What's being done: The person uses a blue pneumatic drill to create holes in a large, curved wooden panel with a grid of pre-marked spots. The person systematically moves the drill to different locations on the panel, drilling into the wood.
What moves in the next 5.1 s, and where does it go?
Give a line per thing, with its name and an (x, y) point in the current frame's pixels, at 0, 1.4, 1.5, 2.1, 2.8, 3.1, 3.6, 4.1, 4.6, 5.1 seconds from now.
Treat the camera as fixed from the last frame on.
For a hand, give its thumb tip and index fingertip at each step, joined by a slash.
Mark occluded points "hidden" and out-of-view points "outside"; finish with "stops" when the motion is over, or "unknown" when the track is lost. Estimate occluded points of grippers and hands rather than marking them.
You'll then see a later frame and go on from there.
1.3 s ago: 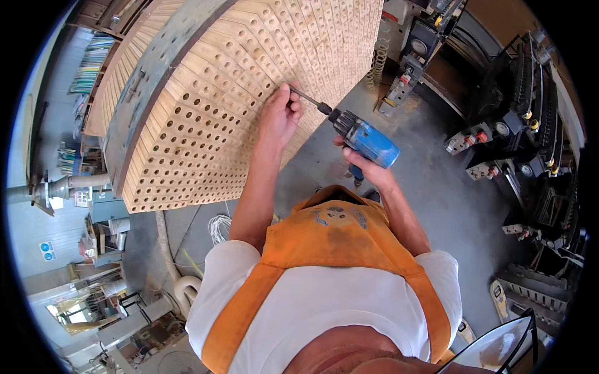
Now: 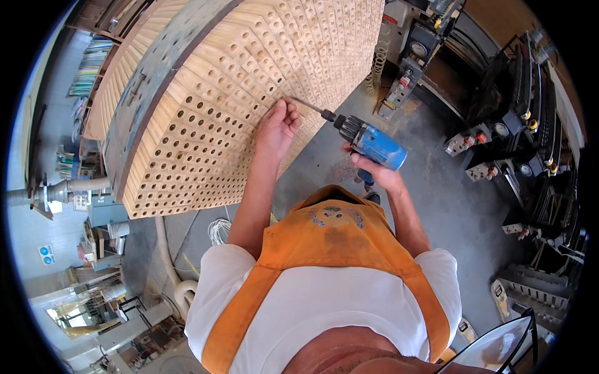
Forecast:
blue pneumatic drill: (373, 143) (363, 122) (363, 120) (365, 123) (360, 124) (357, 129) (381, 147) (376, 139) (371, 113) (369, 113)
handful of small metal inserts: hidden hidden hidden hidden hidden (314, 195) (288, 135) (304, 103) (302, 105) (316, 136)
left hand: (282, 103)/(291, 101) (335, 206)/(332, 203) (333, 208)/(330, 202) (336, 210)/(336, 207) (328, 199)/(331, 203) (323, 183)/(330, 187) (290, 114)/(299, 113) (303, 81)/(313, 81) (301, 83)/(312, 83) (315, 114)/(323, 121)
right hand: (353, 158)/(351, 141) (342, 135)/(339, 126) (342, 134)/(340, 124) (343, 135)/(340, 124) (337, 142)/(334, 129) (335, 141)/(335, 127) (363, 162)/(360, 146) (355, 150)/(355, 137) (351, 126)/(348, 116) (349, 125)/(347, 114)

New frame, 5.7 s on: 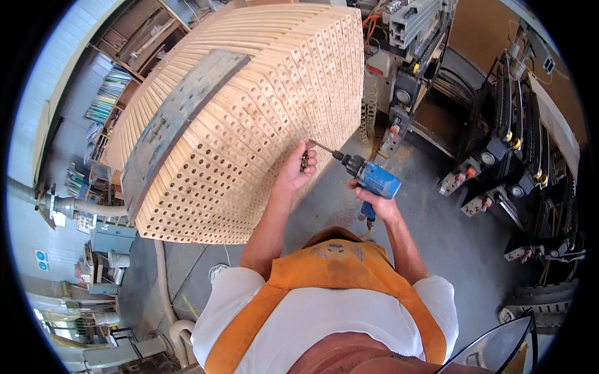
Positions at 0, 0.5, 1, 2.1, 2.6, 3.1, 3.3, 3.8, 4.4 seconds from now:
blue pneumatic drill: (373, 178) (381, 179) (372, 177) (353, 151) (353, 152) (356, 154) (366, 164) (362, 158) (352, 150)
handful of small metal inserts: (304, 162) (304, 166) (307, 151) (305, 177) (307, 180) (300, 173) (289, 155) (296, 134) (306, 171)
left hand: (303, 140)/(312, 146) (301, 144)/(310, 150) (306, 132)/(315, 134) (307, 159)/(313, 158) (309, 163)/(317, 163) (301, 156)/(306, 154) (286, 136)/(295, 138) (290, 113)/(302, 113) (307, 156)/(313, 158)
right hand: (358, 189)/(356, 178) (366, 194)/(362, 184) (354, 187)/(353, 177) (338, 165)/(336, 158) (337, 165)/(336, 157) (338, 166)/(337, 156) (349, 178)/(347, 165) (343, 169)/(341, 160) (335, 163)/(333, 152)

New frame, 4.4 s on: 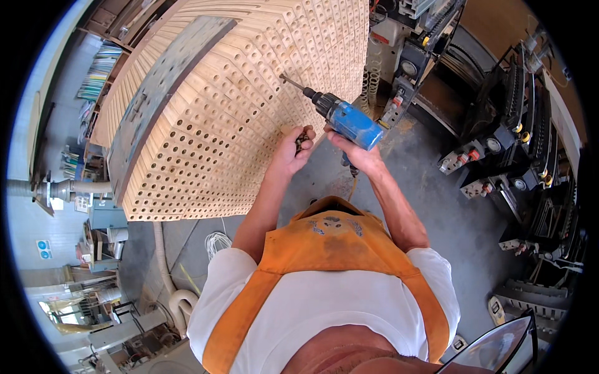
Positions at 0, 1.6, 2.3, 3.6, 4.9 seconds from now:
blue pneumatic drill: (351, 122) (377, 149) (373, 156) (351, 132) (339, 135)
handful of small metal inserts: (300, 142) (285, 123) (294, 130) (281, 135) (298, 151)
left hand: (301, 126)/(308, 129) (284, 105)/(295, 108) (292, 106)/(300, 117) (280, 116)/(289, 112) (298, 133)/(308, 134)
right hand: (331, 136)/(330, 124) (357, 164)/(353, 149) (354, 168)/(352, 155) (330, 144)/(330, 131) (320, 151)/(320, 137)

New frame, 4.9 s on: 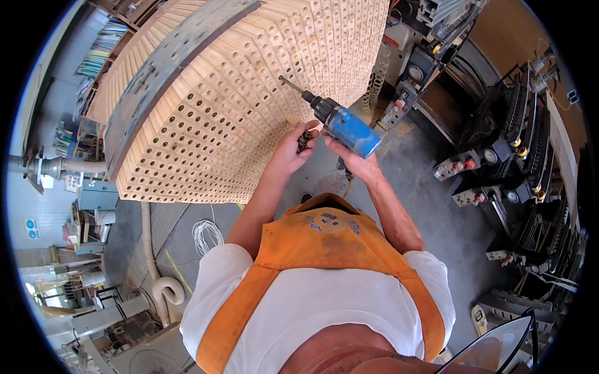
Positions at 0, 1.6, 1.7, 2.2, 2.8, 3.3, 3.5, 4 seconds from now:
blue pneumatic drill: (348, 129) (356, 126) (355, 127) (353, 125) (385, 142) (358, 117) stops
handful of small metal inserts: (303, 141) (289, 113) (291, 119) (300, 142) (295, 112) (301, 117) (311, 139) (293, 118)
left hand: (305, 123)/(315, 125) (286, 87)/(298, 89) (295, 101)/(305, 103) (303, 122)/(312, 118) (299, 87)/(308, 91) (304, 99)/(313, 100) (317, 120)/(325, 122) (296, 97)/(304, 94)
right hand: (328, 143)/(329, 129) (332, 139)/(332, 126) (331, 139)/(331, 127) (328, 138)/(329, 125) (361, 154)/(359, 140) (335, 129)/(335, 118) stops

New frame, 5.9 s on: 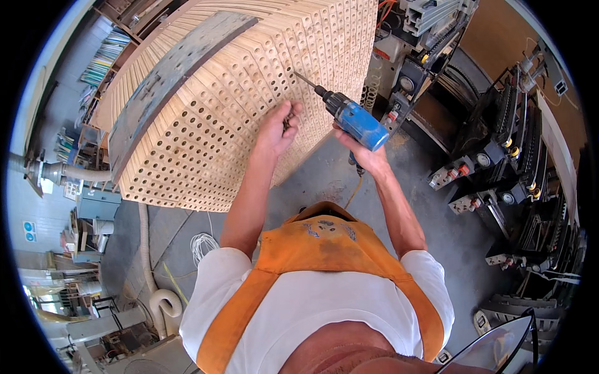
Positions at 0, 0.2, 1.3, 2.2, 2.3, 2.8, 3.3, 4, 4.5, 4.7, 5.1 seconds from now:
blue pneumatic drill: (358, 122) (374, 129) (359, 107) (374, 127) (377, 128) (355, 120) (349, 115) (373, 138) (365, 146) (347, 130) (344, 127)
handful of small metal inserts: (286, 122) (282, 109) (305, 117) (281, 110) (284, 110) (288, 96) (303, 152) (271, 120) (283, 116) (277, 102) (300, 142)
left hand: (286, 101)/(297, 105) (278, 86)/(291, 93) (308, 96)/(317, 99) (276, 85)/(289, 89) (281, 86)/(293, 90) (281, 75)/(296, 75) (309, 138)/(314, 139) (269, 97)/(281, 100) (284, 95)/(295, 99) (272, 80)/(286, 79) (301, 121)/(313, 125)
right hand: (339, 134)/(339, 122) (353, 143)/(350, 130) (336, 121)/(336, 110) (352, 142)/(350, 126) (355, 145)/(352, 129) (330, 130)/(329, 121) (327, 129)/(328, 118) (351, 153)/(348, 137) (345, 158)/(344, 143) (323, 143)/(323, 130) (323, 140)/(321, 127)

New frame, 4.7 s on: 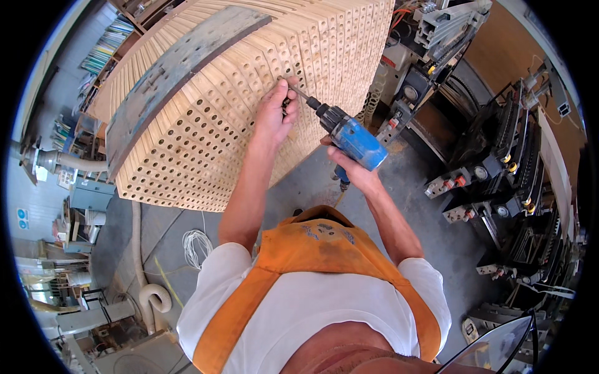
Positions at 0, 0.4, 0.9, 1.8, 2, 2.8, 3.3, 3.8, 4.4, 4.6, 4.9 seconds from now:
blue pneumatic drill: (355, 139) (352, 136) (350, 134) (364, 128) (357, 128) (357, 125) (389, 148) (372, 133) (362, 119) (361, 117) (365, 121)
handful of small metal inserts: (285, 105) (304, 147) (295, 152) (285, 100) (297, 135) (281, 130) (291, 115) (291, 93) (312, 147) (306, 146) (291, 125)
left hand: (282, 81)/(295, 82) (307, 126)/(319, 130) (300, 132)/(310, 128) (285, 77)/(296, 77) (299, 117)/(307, 123) (284, 107)/(292, 106) (295, 91)/(305, 97) (293, 70)/(304, 68) (316, 130)/(324, 138) (309, 128)/(320, 131) (297, 101)/(306, 98)
right hand: (329, 150)/(330, 137) (330, 148)/(329, 135) (328, 147)/(329, 133) (337, 140)/(336, 127) (332, 142)/(332, 125) (329, 141)/(330, 124) (365, 161)/(363, 144) (345, 143)/(344, 132) (340, 132)/(340, 118) (338, 129)/(339, 116) (342, 136)/(343, 120)

